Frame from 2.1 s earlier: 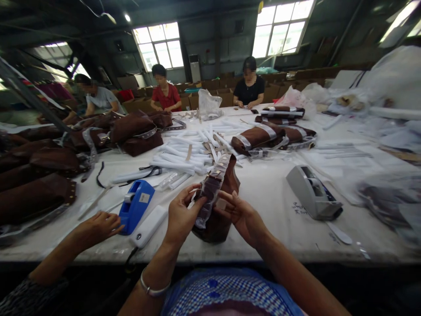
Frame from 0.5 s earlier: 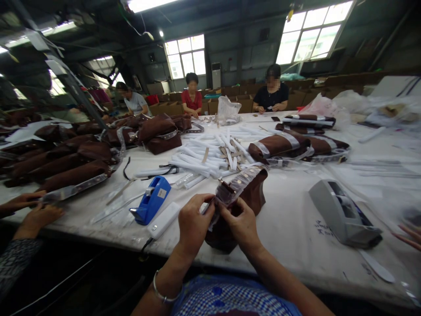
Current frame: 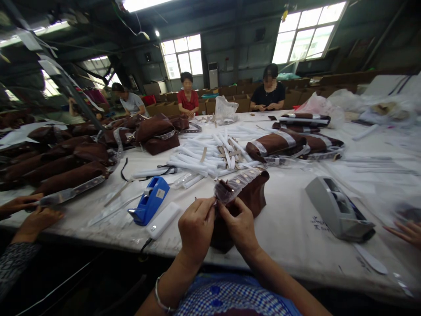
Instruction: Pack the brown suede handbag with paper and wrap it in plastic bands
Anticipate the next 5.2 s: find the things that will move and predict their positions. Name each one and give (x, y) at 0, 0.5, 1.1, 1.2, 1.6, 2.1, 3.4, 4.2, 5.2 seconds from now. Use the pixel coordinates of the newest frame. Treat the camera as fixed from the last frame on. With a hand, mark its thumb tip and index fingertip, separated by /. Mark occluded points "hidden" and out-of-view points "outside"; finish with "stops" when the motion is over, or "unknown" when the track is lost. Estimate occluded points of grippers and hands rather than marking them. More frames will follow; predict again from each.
brown suede handbag: (238, 207) (245, 201) (234, 213) (235, 211) (237, 203) stops
left hand: (211, 205)/(217, 201) (213, 214)/(220, 194) (228, 202)/(227, 194) (230, 201)/(228, 193) (231, 196)/(226, 189) (232, 198)/(226, 190) (234, 200)/(230, 192) (231, 201)/(229, 192) (233, 201)/(227, 191)
right hand: (219, 202)/(222, 206) (220, 200)/(219, 201) (228, 200)/(225, 198) (229, 199)/(226, 198) (331, 198)/(334, 194) (352, 204)/(356, 209) (234, 197)/(236, 205) (240, 203)/(232, 203) (243, 197)/(236, 196)

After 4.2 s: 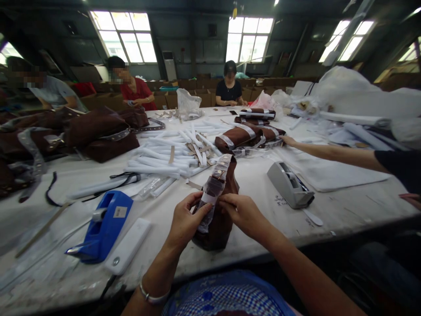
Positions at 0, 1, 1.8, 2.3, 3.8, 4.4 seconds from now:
brown suede handbag: (218, 204) (220, 207) (218, 211) (208, 215) (215, 202) (215, 203)
left hand: (212, 204)/(208, 194) (214, 204)/(205, 193) (207, 213)/(190, 187) (182, 198)/(172, 172) (200, 222)/(212, 207) (204, 226)/(214, 214)
right hand: (221, 203)/(213, 205) (223, 197)/(215, 197) (239, 189)/(230, 186) (241, 188)/(231, 180) (238, 214)/(222, 207) (231, 220)/(221, 203)

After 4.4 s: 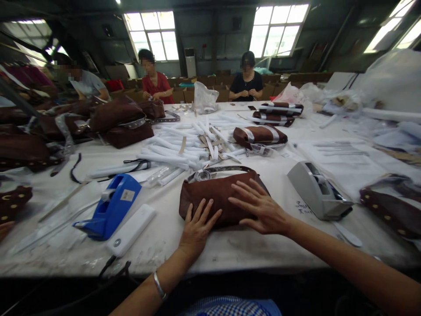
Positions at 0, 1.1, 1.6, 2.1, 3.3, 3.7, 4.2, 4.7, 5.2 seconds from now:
brown suede handbag: (222, 198) (224, 198) (231, 197) (229, 215) (225, 209) (225, 209) (222, 209) (224, 206) (228, 210)
left hand: (208, 221)/(221, 210) (215, 204)/(217, 190) (197, 204)/(200, 188) (263, 271)/(263, 282) (204, 239)/(217, 227) (216, 213)/(217, 197) (215, 213)/(216, 196) (216, 214)/(216, 196) (218, 215)/(219, 199)

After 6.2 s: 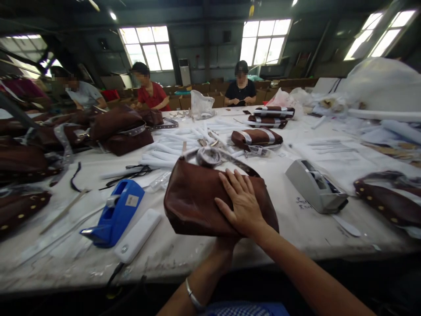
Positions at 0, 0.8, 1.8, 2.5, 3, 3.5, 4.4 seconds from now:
brown suede handbag: (218, 200) (228, 217) (228, 223) (227, 215) stops
white paper roll: hidden hidden (220, 198) (246, 242) hidden hidden hidden
left hand: (237, 227)/(245, 215) (225, 243)/(224, 218) (214, 244)/(226, 222) (215, 250)/(231, 227) (214, 245)/(233, 231) (227, 236)/(244, 222) (239, 248)/(241, 223)
right hand: (219, 201)/(221, 179) (232, 214)/(225, 200) (267, 198)/(262, 190) (280, 238)/(274, 231) (262, 244)/(247, 234) (282, 240)/(273, 229) (272, 218)/(266, 214)

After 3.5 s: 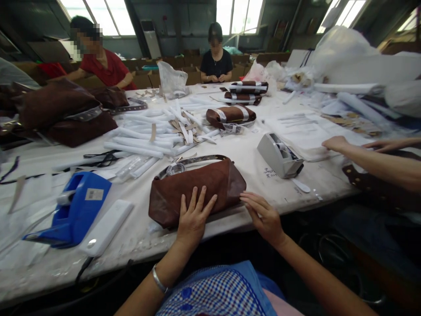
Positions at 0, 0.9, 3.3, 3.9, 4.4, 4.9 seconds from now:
brown suede handbag: (197, 191) (197, 190) (203, 185) (191, 190) stops
bundle of white plastic bands: hidden hidden outside (321, 79) (271, 166) (271, 165)
left hand: (201, 210)/(216, 195) (212, 218)/(211, 197) (211, 206)/(217, 195) (201, 208)/(212, 195) stops
right hand: (248, 205)/(240, 197) (238, 187)/(235, 185) (10, 81)/(42, 83) (292, 80)/(281, 71) (248, 147)/(248, 134) (257, 163)/(254, 160)

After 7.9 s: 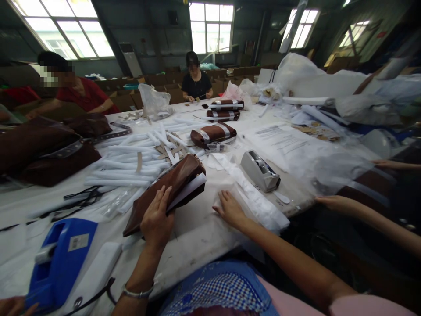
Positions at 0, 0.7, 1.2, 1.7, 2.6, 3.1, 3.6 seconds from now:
brown suede handbag: (168, 193) (169, 193) (169, 194) (169, 195) (180, 211) (184, 209) (179, 211)
single translucent plastic band: (214, 215) (210, 215) (211, 211) (210, 218) (212, 235) (213, 232) (207, 234)
left hand: (168, 208)/(169, 186) (170, 210)/(172, 188) (171, 210)/(173, 188) (171, 210)/(174, 189) (190, 222)/(199, 210) (195, 221)/(200, 209) (194, 221)/(200, 209)
right hand: (214, 208)/(216, 195) (205, 221)/(206, 205) (229, 225)/(227, 217) (213, 249)/(205, 239) (201, 180)/(201, 179) (194, 177)/(197, 173) (199, 184)/(196, 181)

